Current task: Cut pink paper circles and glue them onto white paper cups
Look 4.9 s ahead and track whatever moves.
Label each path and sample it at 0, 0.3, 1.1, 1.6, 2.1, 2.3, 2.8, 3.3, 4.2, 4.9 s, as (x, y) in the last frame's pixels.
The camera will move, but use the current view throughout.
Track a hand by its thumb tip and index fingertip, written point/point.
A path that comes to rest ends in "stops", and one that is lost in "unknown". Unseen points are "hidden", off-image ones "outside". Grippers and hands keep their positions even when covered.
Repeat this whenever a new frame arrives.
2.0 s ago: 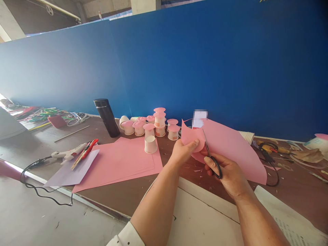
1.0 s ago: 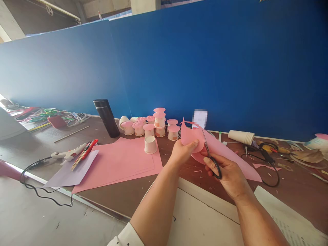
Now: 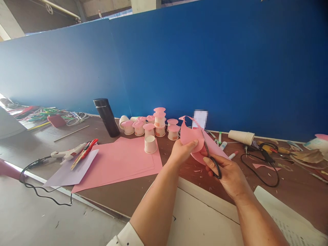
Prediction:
black-handled scissors: (210, 156) (209, 157) (207, 156) (207, 156) (207, 156) (207, 156) (205, 157) (205, 158) (205, 158) (200, 157)
pink paper sheet with curved cutouts: (210, 146) (209, 146) (209, 147) (209, 147) (209, 147) (209, 147) (212, 144) (214, 146) (206, 144) (205, 138)
left hand: (198, 141)/(196, 139) (197, 140)/(196, 138) (195, 141)/(195, 141) (196, 141)/(195, 141) (196, 141)/(195, 141) (197, 141)/(195, 140) (194, 136)/(191, 136) (191, 136)/(190, 137) (191, 135)/(189, 135) (183, 132)/(181, 132)
right hand: (202, 158)/(200, 157) (202, 157)/(199, 157) (200, 158)/(198, 161) (200, 157)/(199, 161) (201, 158)/(202, 165) (201, 159)/(203, 166) (197, 159)/(196, 155) (197, 160)/(196, 155) (198, 160)/(199, 164) (197, 158)/(196, 161)

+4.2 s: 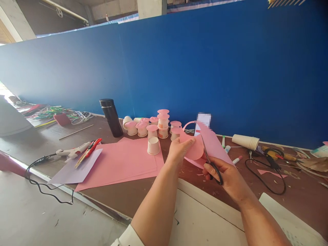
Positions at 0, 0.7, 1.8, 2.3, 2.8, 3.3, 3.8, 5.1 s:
pink paper sheet with curved cutouts: (211, 148) (209, 141) (212, 146) (212, 147) (211, 147) stops
left hand: (195, 138)/(193, 138) (188, 135)/(185, 134) (193, 138)/(190, 137) (193, 138)/(190, 136) (193, 138)/(190, 137) (193, 138)/(190, 137) (193, 138)/(189, 138) (198, 140)/(195, 143)

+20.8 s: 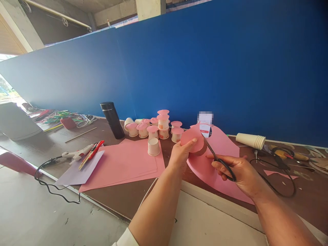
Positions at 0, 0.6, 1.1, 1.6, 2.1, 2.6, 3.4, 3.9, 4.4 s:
pink paper sheet with curved cutouts: (218, 151) (217, 152) (216, 152) (209, 163) stops

